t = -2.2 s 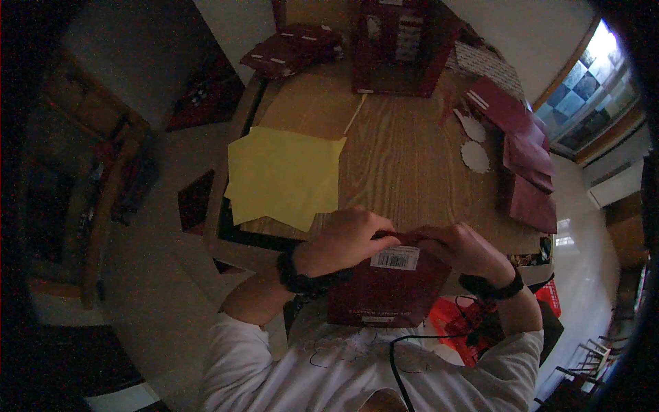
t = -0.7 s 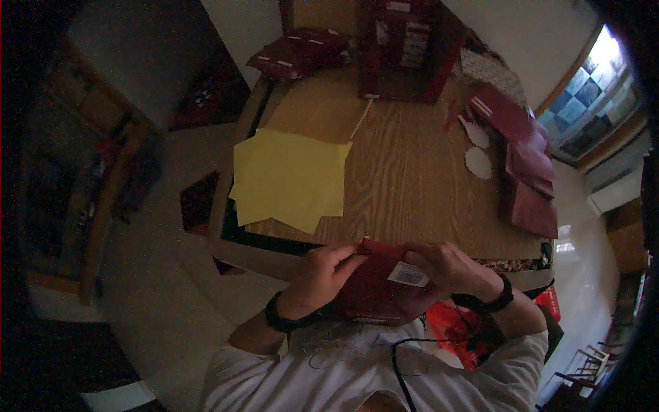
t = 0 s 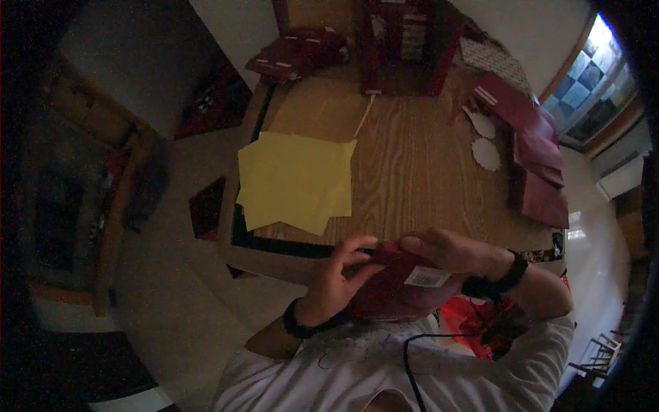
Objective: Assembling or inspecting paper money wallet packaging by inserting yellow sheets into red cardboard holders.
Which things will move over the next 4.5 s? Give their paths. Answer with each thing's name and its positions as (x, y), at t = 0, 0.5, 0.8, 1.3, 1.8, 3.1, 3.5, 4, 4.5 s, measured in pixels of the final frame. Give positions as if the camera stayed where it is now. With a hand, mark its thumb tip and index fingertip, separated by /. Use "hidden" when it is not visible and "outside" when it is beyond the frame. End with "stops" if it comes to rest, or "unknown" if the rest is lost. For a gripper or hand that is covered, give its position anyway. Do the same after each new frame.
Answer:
left hand: (377, 266)/(367, 235) (376, 266)/(366, 234) (377, 265)/(372, 236) (367, 252)/(366, 238) (358, 246)/(353, 242) (355, 248)/(350, 244) (357, 248)/(352, 245) (354, 248)/(349, 245) (347, 256)/(342, 244)
right hand: (403, 244)/(397, 259) (403, 250)/(393, 250) (405, 252)/(398, 248) (427, 259)/(413, 251) (424, 253)/(415, 246) (442, 250)/(436, 250) (449, 254)/(446, 252) (450, 267)/(443, 253) (443, 269)/(447, 250)

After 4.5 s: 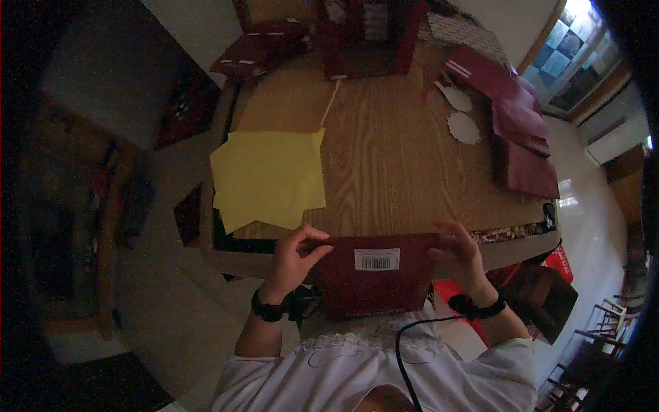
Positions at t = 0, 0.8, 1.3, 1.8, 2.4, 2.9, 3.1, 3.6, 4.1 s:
dark red cardboard money wallet box with barcode: (375, 275) (375, 282) (377, 286) (389, 288) (391, 290) (402, 294) (403, 295) (386, 262) (383, 255)
left hand: (328, 247)/(321, 236) (337, 260)/(335, 250) (358, 266)/(368, 251) (361, 300)/(368, 267) (361, 309)/(375, 276) (384, 311)/(388, 283) (385, 310)/(387, 288) (349, 261)/(353, 226) (352, 239)/(359, 214)
right hand: (430, 252)/(432, 231) (425, 257)/(421, 244) (421, 264)/(419, 247) (426, 305)/(422, 268) (422, 311)/(402, 276) (410, 313)/(396, 289) (408, 314)/(399, 292) (423, 253)/(415, 234) (413, 231)/(408, 214)

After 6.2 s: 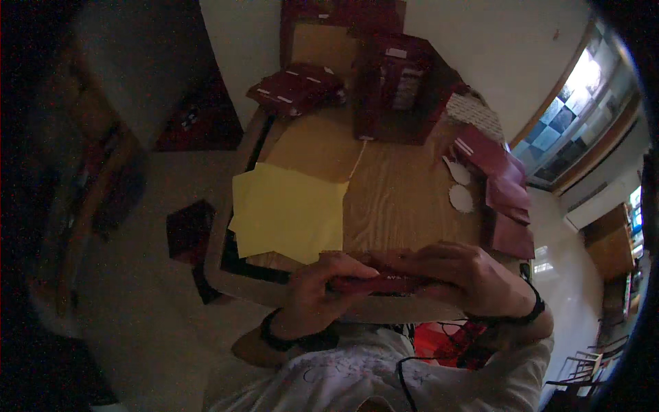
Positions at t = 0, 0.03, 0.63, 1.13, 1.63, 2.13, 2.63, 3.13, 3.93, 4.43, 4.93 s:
dark red cardboard money wallet box with barcode: (385, 280) (386, 281) (379, 273) (381, 263) (383, 268) (383, 255) (378, 274) (371, 309) (374, 309) (371, 304) (371, 297)
left hand: (364, 290)/(366, 272) (364, 290)/(367, 272) (350, 285)/(348, 266) (354, 282)/(357, 264) (351, 282)/(351, 259) (352, 273)/(351, 254) (348, 283)/(345, 256) (357, 352)/(381, 299) (371, 337)/(387, 296) (369, 328)/(380, 293) (362, 323)/(372, 292)
right hand: (420, 296)/(402, 261) (418, 296)/(400, 262) (421, 286)/(409, 260) (415, 277)/(400, 249) (414, 279)/(402, 252) (418, 264)/(409, 245) (439, 280)/(430, 250) (431, 306)/(417, 284) (428, 313)/(417, 295) (421, 304)/(413, 290) (420, 295)/(415, 285)

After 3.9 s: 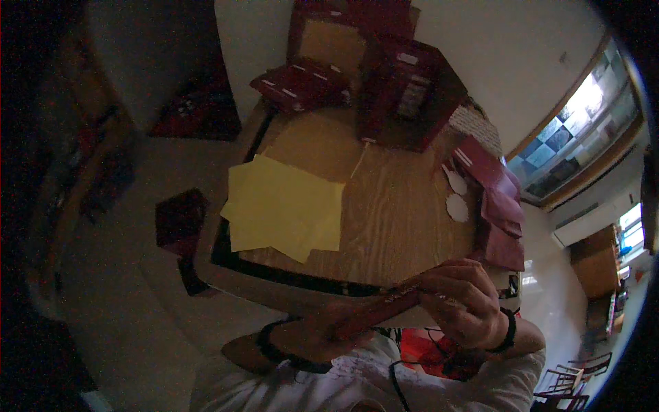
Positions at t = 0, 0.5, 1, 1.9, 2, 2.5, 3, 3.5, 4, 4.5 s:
dark red cardboard money wallet box with barcode: (376, 311) (373, 306) (372, 298) (374, 296) (372, 298) (388, 301) (367, 312) (317, 337) (342, 369) (335, 366)
stack of yellow sheets: (282, 206) (282, 206) (282, 206) (282, 206) (282, 206) (282, 206) (282, 206) (290, 206) (300, 246) (312, 250)
left hand: (370, 339)/(388, 298) (367, 330)/(382, 294) (359, 324)/(371, 294) (360, 316)/(362, 299) (354, 318)/(354, 300) (362, 329)/(385, 304) (320, 341)/(336, 327) (280, 354)/(281, 347) (299, 387)/(314, 377) (288, 383)/(314, 371)
right hand: (430, 316)/(423, 297) (424, 307)/(418, 293) (424, 298)/(421, 287) (424, 304)/(419, 292) (424, 309)/(417, 293) (413, 311)/(405, 296) (494, 261)/(495, 246) (337, 244)/(323, 226) (380, 234)/(373, 225) (340, 232)/(334, 223)

